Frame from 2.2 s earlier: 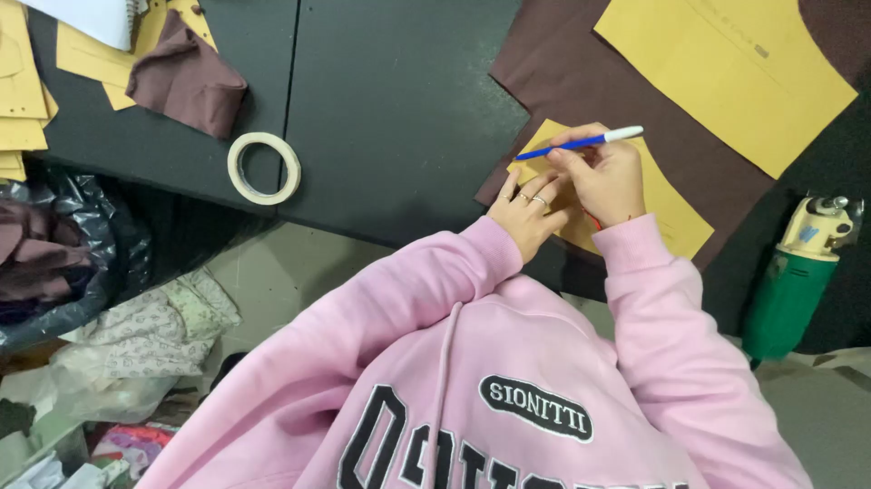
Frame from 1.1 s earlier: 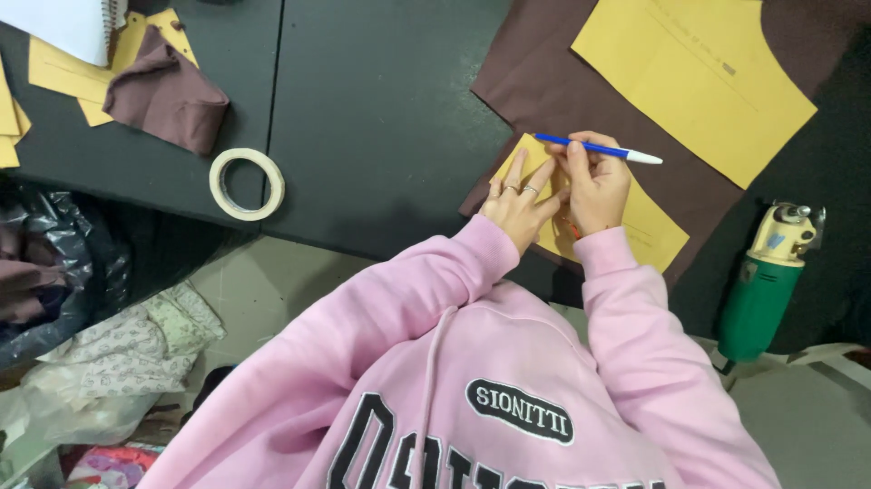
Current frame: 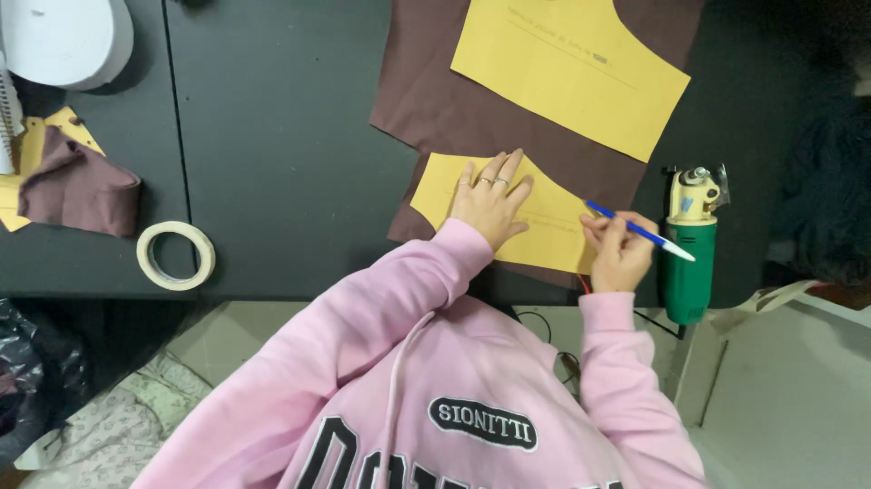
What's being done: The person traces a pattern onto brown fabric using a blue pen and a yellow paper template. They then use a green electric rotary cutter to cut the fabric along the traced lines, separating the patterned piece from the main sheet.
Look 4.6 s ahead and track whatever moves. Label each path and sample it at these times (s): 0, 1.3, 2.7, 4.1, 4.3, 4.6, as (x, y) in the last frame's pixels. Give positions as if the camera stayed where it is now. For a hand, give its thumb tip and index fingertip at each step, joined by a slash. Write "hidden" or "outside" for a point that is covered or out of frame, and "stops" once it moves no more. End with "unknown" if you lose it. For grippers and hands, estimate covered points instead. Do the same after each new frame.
blue pen with white cap: (640, 231) (634, 297) (668, 260) (580, 240) (638, 230) (655, 170)
large yellow paper template: (569, 65) (569, 65) (569, 65) (569, 65) (569, 65) (602, 97)
left hand: (525, 230)/(528, 175) (543, 248)/(556, 220) (449, 249)/(479, 234) (453, 185)/(464, 175) (465, 137)/(465, 120) (529, 103)/(512, 86)
right hand: (617, 219)/(620, 215) (613, 281)/(620, 272) (639, 265)/(640, 262) (551, 224)/(544, 211) (615, 196)/(611, 179) (620, 161)/(637, 145)

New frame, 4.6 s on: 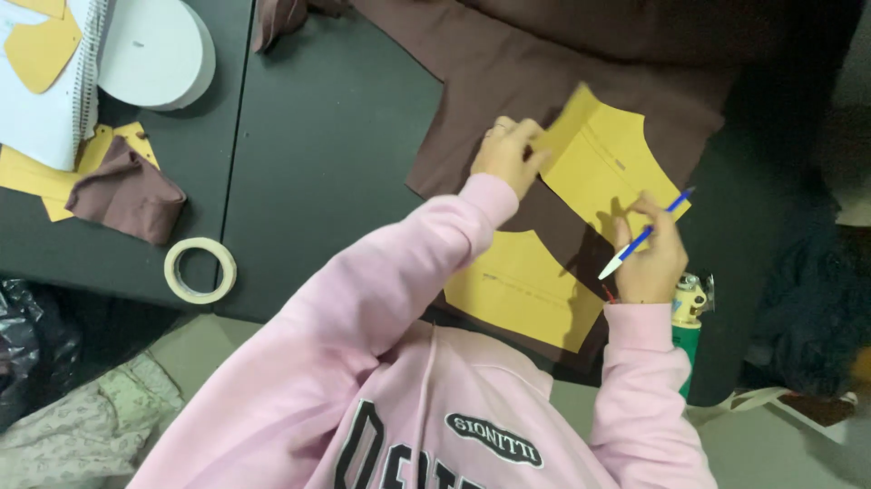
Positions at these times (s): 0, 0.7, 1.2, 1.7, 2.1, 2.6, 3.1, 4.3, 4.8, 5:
blue pen with white cap: (645, 235) (770, 236) (644, 230) (642, 233) (643, 235) (640, 232) (641, 231) (533, 42) (549, 79) (562, 107)
large yellow paper template: (608, 166) (628, 162) (535, 155) (529, 151) (529, 151) (529, 151) (538, 152) (543, 163) stops
left hand: (546, 159)/(534, 142) (502, 128)/(496, 103) (429, 130)/(427, 106) (428, 137)/(429, 125) (429, 136)/(430, 122) (429, 135)/(431, 122) (500, 172)/(511, 155) (533, 208)/(533, 138) (532, 210)/(526, 154) (530, 211)/(527, 145)
right hand: (617, 222)/(633, 211) (724, 212)/(749, 214) (624, 209)/(645, 217) (615, 215)/(644, 223) (616, 215)/(643, 223) (615, 214)/(641, 221) (616, 212)/(644, 221) (502, 56)/(506, 54) (525, 68)/(523, 64) (542, 99)/(540, 95)

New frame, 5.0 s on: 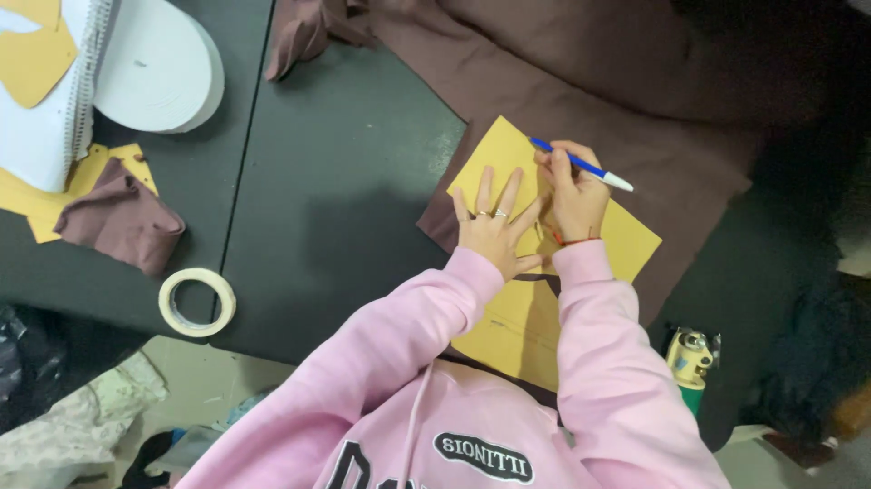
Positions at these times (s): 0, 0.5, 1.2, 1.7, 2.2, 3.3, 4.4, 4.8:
blue pen with white cap: (581, 164) (708, 289) (662, 311) (690, 341) (590, 272) (673, 277) (597, 298) (634, 298)
left hand: (543, 264)/(544, 199) (554, 273)/(557, 209) (627, 290)/(654, 259) (592, 274)/(613, 257) (536, 271)/(567, 259) (515, 221)/(523, 211) (479, 195)/(499, 198) (436, 275)/(444, 263)
right hand: (562, 156)/(559, 150) (689, 268)/(686, 264) (659, 294)/(670, 285) (661, 313)/(666, 308) (567, 277)/(564, 271) (627, 270)/(629, 263) (572, 280)/(570, 287) (611, 278)/(604, 267)

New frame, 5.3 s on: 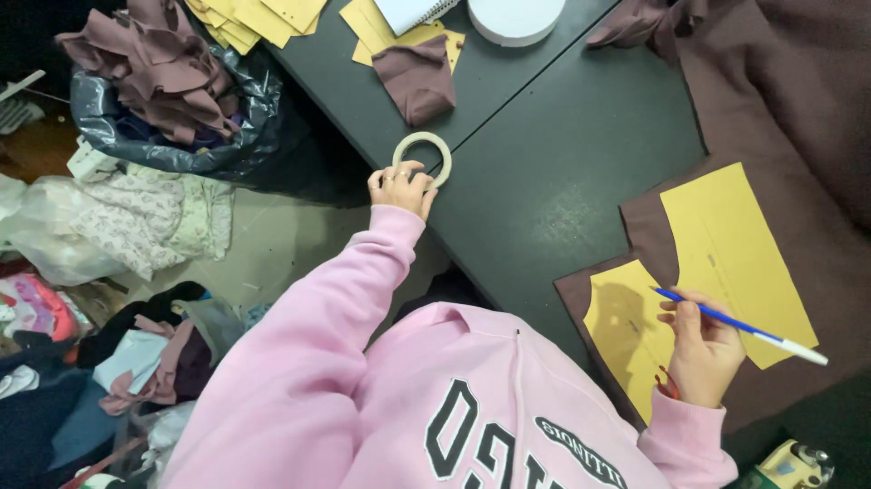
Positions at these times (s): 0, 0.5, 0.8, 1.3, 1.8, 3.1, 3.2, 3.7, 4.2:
blue pen with white cap: (740, 326) (734, 350) (733, 362) (730, 353) (728, 347) (614, 342) (606, 347) (611, 333) (650, 360)
roll of masking tape: (422, 160) (590, 308) (592, 314) (591, 308) (590, 299) (571, 263) (571, 267) (547, 262) (492, 184)
small piece of masking tape: hidden hidden hidden hidden hidden hidden hidden (583, 286) (627, 290)
left hand: (432, 192)/(426, 176) (570, 319)/(560, 311) (578, 328)/(569, 314) (580, 328)/(568, 314) (579, 325)/(569, 311) (579, 290)/(565, 281) (578, 290)/(565, 279) (572, 286)/(573, 275) (505, 204)/(512, 189)
right hand: (686, 302)/(687, 293) (625, 300)/(636, 324) (627, 297)/(629, 326) (623, 294)/(626, 327) (641, 294)/(644, 315) (602, 285)/(607, 285) (597, 289)/(604, 283) (595, 287)/(592, 291) (640, 307)/(648, 297)

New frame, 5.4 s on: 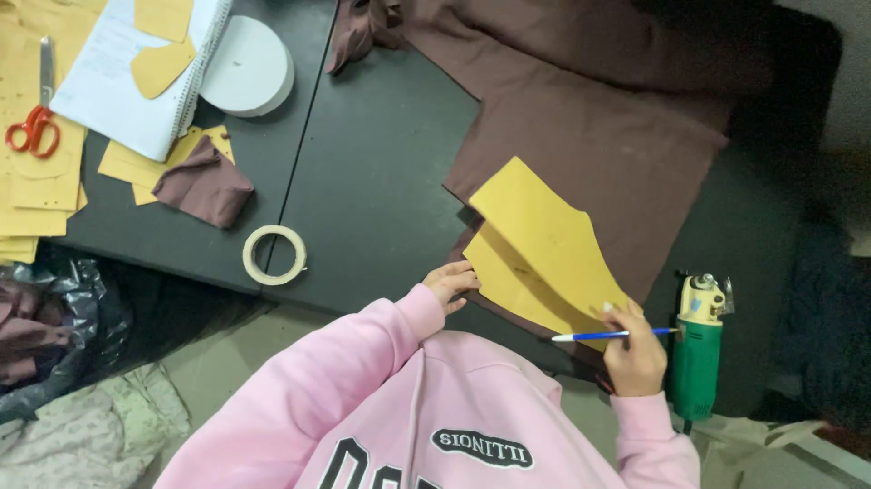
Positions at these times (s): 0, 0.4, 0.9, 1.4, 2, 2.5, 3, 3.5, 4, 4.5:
blue pen with white cap: (614, 334) (580, 381) outside outside outside (518, 430) (551, 274) (617, 250) (616, 308) (616, 308)
small yellow paper template: (514, 283) (540, 301) (557, 475) outside outside hidden hidden hidden hidden hidden
large yellow paper template: (555, 244) (560, 281) outside outside outside hidden hidden hidden hidden hidden
small piece of masking tape: hidden hidden hidden hidden hidden (513, 407) (497, 328) (482, 252) stops
green electric rotary cutter: (698, 346) (698, 346) (698, 346) (698, 346) (698, 346) (698, 346) (698, 346) (698, 346) (698, 346) (661, 296)
left hand: (476, 279)/(475, 262) (499, 275)/(489, 259) outside (445, 442)/(463, 445) (392, 446)/(409, 448) (463, 424)/(478, 428) (478, 332)/(489, 329) (492, 315)/(501, 305) (519, 293)/(528, 269) (535, 318)/(548, 311)
right hand: (619, 318)/(618, 309) (574, 375)/(587, 353) outside outside outside (509, 415)/(511, 412) (536, 280)/(541, 275) (609, 265)/(607, 274) (654, 323)/(665, 322) (658, 329)/(685, 330)

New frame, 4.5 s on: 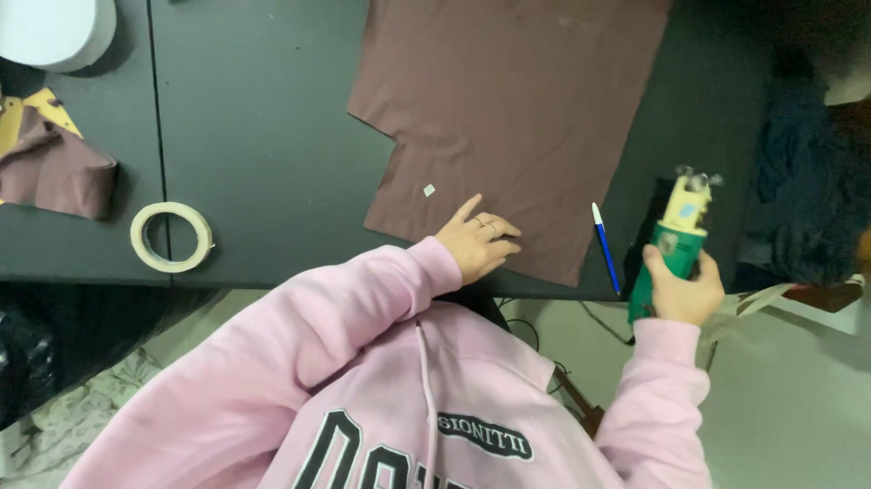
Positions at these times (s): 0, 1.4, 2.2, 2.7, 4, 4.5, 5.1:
green electric rotary cutter: (676, 247) (526, 328) (519, 289) (535, 280) (495, 212) (432, 191) (368, 137)
left hand: (500, 261)/(516, 250) (510, 289)/(530, 280) (511, 291)/(532, 285) (521, 289)/(531, 283) (540, 255)/(562, 239) (527, 247)/(545, 248) (486, 210)/(502, 196)
right hand: (655, 253)/(688, 248) (538, 333)/(542, 337) (558, 287)/(562, 290) (583, 277)/(588, 272) (609, 229)/(605, 186) (578, 207)/(586, 175) (603, 157)/(584, 118)

